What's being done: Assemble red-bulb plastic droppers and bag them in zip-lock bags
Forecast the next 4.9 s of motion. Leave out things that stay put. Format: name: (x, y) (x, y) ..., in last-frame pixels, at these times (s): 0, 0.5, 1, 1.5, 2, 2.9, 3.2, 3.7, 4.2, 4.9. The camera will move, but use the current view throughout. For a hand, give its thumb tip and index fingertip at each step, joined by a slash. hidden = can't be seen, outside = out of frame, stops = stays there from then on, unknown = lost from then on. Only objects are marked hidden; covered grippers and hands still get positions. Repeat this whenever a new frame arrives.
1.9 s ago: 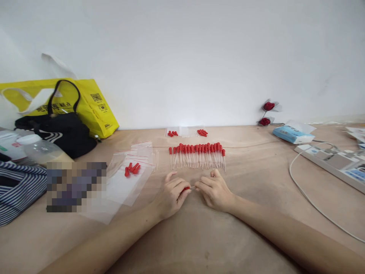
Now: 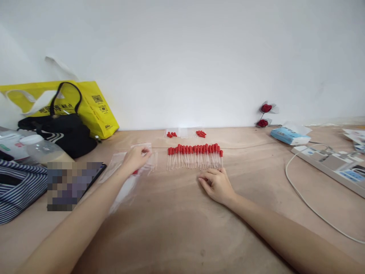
red rubber bulb: hidden hidden hidden hidden hidden (148, 174) (174, 191) (180, 188) (182, 180) (183, 187)
clear plastic dropper tube: hidden hidden hidden hidden hidden (171, 168) (191, 181) (195, 186) (195, 179) (194, 187)
clear zip-lock bag: hidden (141, 180) (144, 187) stops
left hand: (151, 154)/(149, 155) (146, 164)/(142, 162) (155, 157)/(154, 157) (168, 149)/(167, 149) (166, 160)/(166, 159) (154, 171)/(152, 173) (172, 191)/(173, 191) (182, 189)/(183, 190) (183, 182)/(185, 180) (185, 187)/(187, 189)
right hand: (202, 179)/(199, 181) (199, 180)/(196, 182) (191, 179)/(190, 182) (193, 181)/(190, 182) (191, 181)/(189, 183) (173, 170)/(175, 176) (199, 185)/(203, 187) (197, 191)/(201, 186) (199, 181)/(198, 182) (199, 187)/(196, 190)

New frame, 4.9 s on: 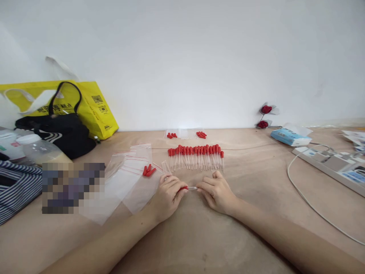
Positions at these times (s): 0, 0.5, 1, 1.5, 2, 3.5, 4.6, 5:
red rubber bulb: (184, 188) (185, 192) (185, 189) (173, 174) (171, 146) (170, 152) stops
clear plastic dropper tube: (194, 188) (194, 191) (194, 189) (187, 184) (173, 158) (172, 162) stops
red rubber bulb: hidden hidden hidden hidden hidden (159, 176) (183, 183) (183, 183)
clear plastic dropper tube: hidden hidden hidden hidden hidden (187, 178) (202, 180) (196, 185)
left hand: (186, 188)/(187, 191) (188, 192)/(189, 196) (187, 191)/(188, 192) (178, 174)/(174, 169) (177, 151)/(170, 142) (162, 176)/(162, 176) (185, 187)/(187, 182) (185, 184)/(188, 183)
right hand: (200, 189)/(197, 192) (199, 191)/(196, 194) (197, 190)/(194, 193) (194, 195)/(190, 192) (198, 192)/(193, 190) (198, 183)/(200, 185) (207, 182)/(202, 182) (201, 189)/(194, 189)

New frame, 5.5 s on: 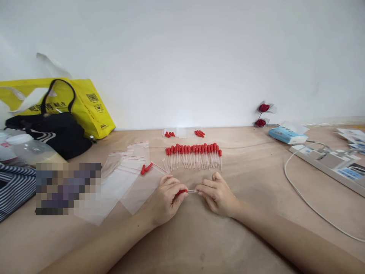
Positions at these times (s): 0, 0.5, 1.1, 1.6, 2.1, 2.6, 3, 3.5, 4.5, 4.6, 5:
red rubber bulb: (182, 192) (184, 195) (174, 174) (161, 152) stops
clear plastic dropper tube: (194, 191) (194, 193) (188, 189) (166, 164) stops
red rubber bulb: hidden hidden hidden hidden hidden (144, 171) (146, 168) (162, 178) (176, 182) (176, 182) (177, 187)
clear plastic dropper tube: hidden hidden hidden hidden hidden (160, 170) (160, 169) (183, 181) (192, 182) (191, 182) (191, 186)
left hand: (186, 193)/(188, 195) (187, 195)/(189, 198) (183, 177)/(177, 173) (167, 147)/(167, 148) (161, 152)/(159, 150) (152, 167)/(148, 166) (151, 165)/(149, 166) (165, 178)/(164, 178) (179, 183)/(180, 183) (179, 183)/(180, 183) (180, 187)/(181, 189)
right hand: (201, 192)/(195, 193) (199, 193)/(195, 196) (193, 196)/(187, 191) (199, 188)/(193, 185) (199, 190)/(194, 190) (163, 172)/(169, 173) (167, 171)/(171, 176) (194, 181)/(200, 185) (202, 182)/(201, 185) (200, 183)/(199, 187) (200, 186)/(196, 188)

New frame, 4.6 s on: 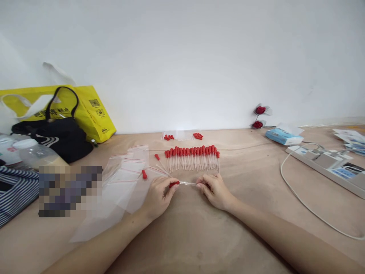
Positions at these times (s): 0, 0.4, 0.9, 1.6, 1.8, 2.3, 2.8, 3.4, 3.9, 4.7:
red rubber bulb: (175, 183) (176, 188) (179, 195) (180, 189) (180, 188) (156, 154) (167, 155) (163, 154) stops
clear plastic dropper tube: (189, 183) (189, 187) (191, 194) (191, 188) (191, 188) (170, 169) (170, 165) (166, 164) stops
red rubber bulb: (144, 174) (144, 174) (144, 174) (144, 174) (144, 174) (144, 174) (144, 174) (142, 170) (154, 164) (178, 187)
clear plastic dropper tube: hidden hidden hidden hidden hidden hidden hidden (163, 173) (170, 173) (194, 184)
left hand: (177, 184)/(179, 184) (178, 188)/(180, 190) (182, 194)/(184, 198) (182, 192)/(183, 190) (180, 189)/(184, 186) (163, 155)/(160, 149) (169, 150)/(167, 150) (151, 170)/(143, 171) (156, 166)/(154, 163) (182, 188)/(184, 189)
right hand: (198, 184)/(197, 188) (198, 187)/(194, 189) (199, 195)/(200, 198) (198, 189)/(196, 188) (199, 189)/(194, 188) (193, 199)/(189, 191) (197, 192)/(192, 189) (171, 177)/(175, 178) (177, 175)/(180, 177) (201, 182)/(203, 183)

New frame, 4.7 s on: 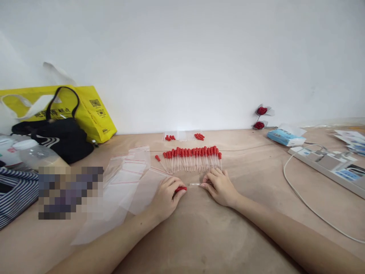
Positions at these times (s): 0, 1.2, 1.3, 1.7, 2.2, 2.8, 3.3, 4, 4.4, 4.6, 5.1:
red rubber bulb: (181, 189) (184, 194) (184, 196) (185, 195) (172, 174) (168, 155) stops
clear plastic dropper tube: (196, 185) (193, 193) (193, 194) (193, 194) (186, 186) (170, 165) stops
clear zip-lock bag: (145, 193) (145, 193) (145, 193) (145, 193) (145, 193) (145, 193) (145, 193) (150, 196) (149, 197) (147, 191) (206, 229)
left hand: (184, 189)/(186, 191) (187, 194)/(189, 198) (188, 196)/(190, 199) (189, 195)/(191, 197) (176, 175)/(170, 168) (174, 155)/(167, 149) (162, 153)/(159, 154) (153, 171)/(148, 171) (149, 176)/(150, 166) (144, 175)/(147, 165) (184, 193)/(176, 191)
right hand: (203, 184)/(205, 185) (199, 194)/(196, 194) (198, 194)/(196, 195) (197, 194)/(195, 196) (194, 197)/(192, 195) (202, 191)/(198, 192) (202, 191)/(198, 192) (201, 192)/(198, 192) (201, 192)/(199, 192) (201, 192)/(199, 193) (194, 211)/(197, 190)

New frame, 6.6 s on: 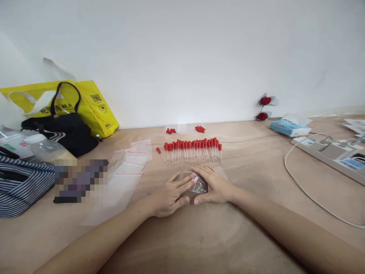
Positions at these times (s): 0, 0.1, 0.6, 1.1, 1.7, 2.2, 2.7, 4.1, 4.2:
red rubber bulb: (159, 150) (159, 150) (159, 150) (158, 155) (156, 167) (183, 183) (191, 186) (188, 181) (188, 180)
clear plastic dropper tube: (164, 160) (164, 160) (164, 160) (166, 165) (172, 175) (194, 186) (200, 187) (200, 181) (200, 180)
clear zip-lock bag: (206, 185) (207, 184) (205, 184) (204, 183) (204, 184) (204, 184) (202, 183) (197, 179) (197, 179)
left hand: (190, 201)/(199, 181) (189, 203)/(198, 185) (160, 148)/(155, 147) unknown
right hand: (196, 207)/(190, 169) (196, 202)/(191, 170) (197, 207)/(190, 171) (191, 199)/(188, 171) (191, 198)/(188, 171) (190, 198)/(186, 173) (194, 198)/(188, 174) (199, 191)/(194, 175) (199, 191)/(194, 176)

